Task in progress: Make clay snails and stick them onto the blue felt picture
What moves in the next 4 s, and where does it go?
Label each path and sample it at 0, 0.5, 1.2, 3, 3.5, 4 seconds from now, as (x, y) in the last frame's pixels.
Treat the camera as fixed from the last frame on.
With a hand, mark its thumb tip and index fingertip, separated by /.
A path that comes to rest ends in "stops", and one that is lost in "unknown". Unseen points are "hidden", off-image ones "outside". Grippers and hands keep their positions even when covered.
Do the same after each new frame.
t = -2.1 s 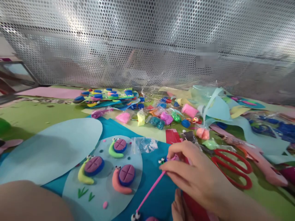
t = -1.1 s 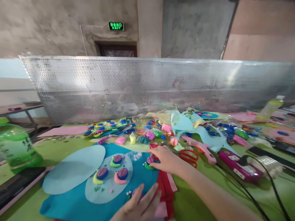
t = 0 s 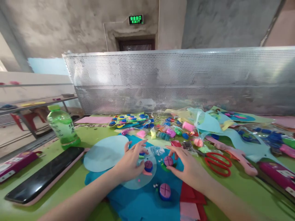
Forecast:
green clay snail with purple and blue shell: (168, 163) (166, 169) stops
left hand: (139, 161)/(148, 152) (127, 144)/(132, 137) (109, 138)/(109, 136) (119, 148)/(115, 145) stops
right hand: (170, 166)/(166, 149) (167, 169)/(164, 152) (170, 164)/(164, 153) (184, 111)/(184, 109) (180, 130)/(181, 128) (184, 136)/(190, 126)

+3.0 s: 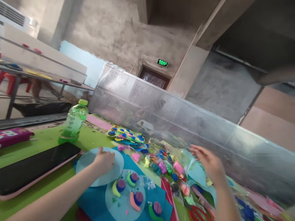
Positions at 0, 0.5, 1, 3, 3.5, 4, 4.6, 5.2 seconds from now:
blue clay disc: hidden hidden hidden (163, 153) (163, 153) (162, 160) (158, 178) (149, 190)
left hand: (114, 164)/(111, 158) (116, 163)/(112, 159) (116, 165)/(111, 161) (126, 163)/(116, 154) (125, 164)/(116, 154) (125, 163)/(115, 154) (137, 161)/(135, 153) (149, 201)/(153, 185)
right hand: (187, 154)/(187, 152) (174, 169)/(176, 168) (176, 178)/(184, 169) (163, 154)/(165, 153) (160, 155)/(161, 153) unknown

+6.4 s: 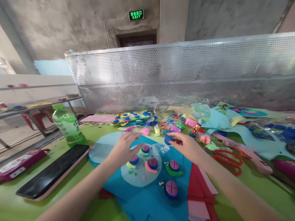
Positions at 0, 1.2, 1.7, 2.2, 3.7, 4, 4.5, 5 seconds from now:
blue clay disc: (169, 141) (172, 158) stops
clear bag of pink clay: (145, 131) (144, 129) (157, 143) (154, 156) (156, 158) (155, 157) (154, 160) (156, 162)
left hand: (144, 143)/(143, 135) (146, 129)/(144, 126) (158, 147)/(157, 140) (160, 165)/(160, 140) (158, 161)/(163, 145) (155, 161)/(163, 140) (166, 177)/(163, 142) (166, 175)/(164, 146)
right hand: (169, 142)/(167, 136) (176, 144)/(177, 141) (166, 140)/(164, 141) (159, 151)/(167, 155) (159, 161)/(164, 159) (161, 156)/(161, 160) (159, 155)/(160, 158) (159, 162)/(158, 160)

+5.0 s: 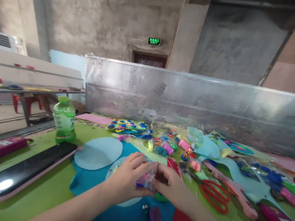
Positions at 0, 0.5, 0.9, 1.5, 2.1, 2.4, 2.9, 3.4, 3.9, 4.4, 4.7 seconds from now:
clear bag of pink clay: (146, 180) (144, 175) (144, 179) (142, 186) (145, 183) (143, 177) (145, 184) (139, 166) (142, 171) stops
piece of pink clay: hidden hidden hidden (157, 188) (158, 187) (158, 187) (159, 187) (171, 152) (159, 169) (190, 155) (165, 168)
left hand: (154, 197)/(158, 163) (154, 186)/(156, 158) (153, 192)/(153, 157) (145, 195)/(148, 148) (154, 194)/(143, 141) (147, 185)/(143, 141) (143, 191)/(150, 150) (142, 168)/(139, 138) (143, 172)/(144, 145) (148, 181)/(150, 156) (154, 187)/(150, 155)
right hand: (149, 181)/(149, 178) (154, 173)/(160, 172) (150, 181)/(142, 174) (146, 188)/(135, 183) (147, 186)/(144, 185) (146, 181)/(142, 174) (144, 189)/(143, 188) (175, 150)/(172, 153) (154, 169)/(153, 158) (188, 148)/(185, 149) (162, 164)/(156, 162)

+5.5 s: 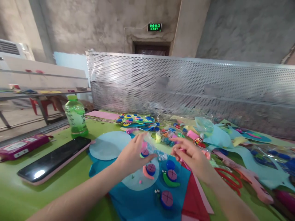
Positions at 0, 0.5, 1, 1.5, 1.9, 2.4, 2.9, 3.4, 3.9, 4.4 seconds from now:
clear bag of pink clay: (147, 147) (140, 133) (141, 136) stops
piece of pink clay: (181, 152) (181, 150) (163, 161) (167, 161) (167, 163) (164, 177) (167, 176) (167, 164) (165, 177) (166, 161)
left hand: (153, 154)/(147, 133) (140, 134)/(141, 121) (163, 168)/(166, 157) (167, 167)/(162, 173) (161, 157)/(166, 170) (172, 189)/(160, 190) (169, 183)/(167, 184) (168, 167)/(162, 178) (171, 183)/(159, 185) (157, 147)/(159, 167)
right hand: (175, 149)/(169, 141) (178, 146)/(173, 143) (159, 160)/(156, 157) (169, 155)/(176, 168) (160, 166)/(167, 163) (167, 160)/(170, 179) (159, 169)/(160, 161) (173, 153)/(183, 164) (157, 174)/(176, 181) (169, 159)/(185, 165)

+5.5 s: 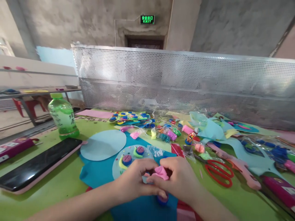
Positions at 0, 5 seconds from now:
left hand: (168, 198)/(161, 183) (111, 133)/(130, 128)
right hand: (147, 176)/(172, 176) (123, 129)/(145, 107)

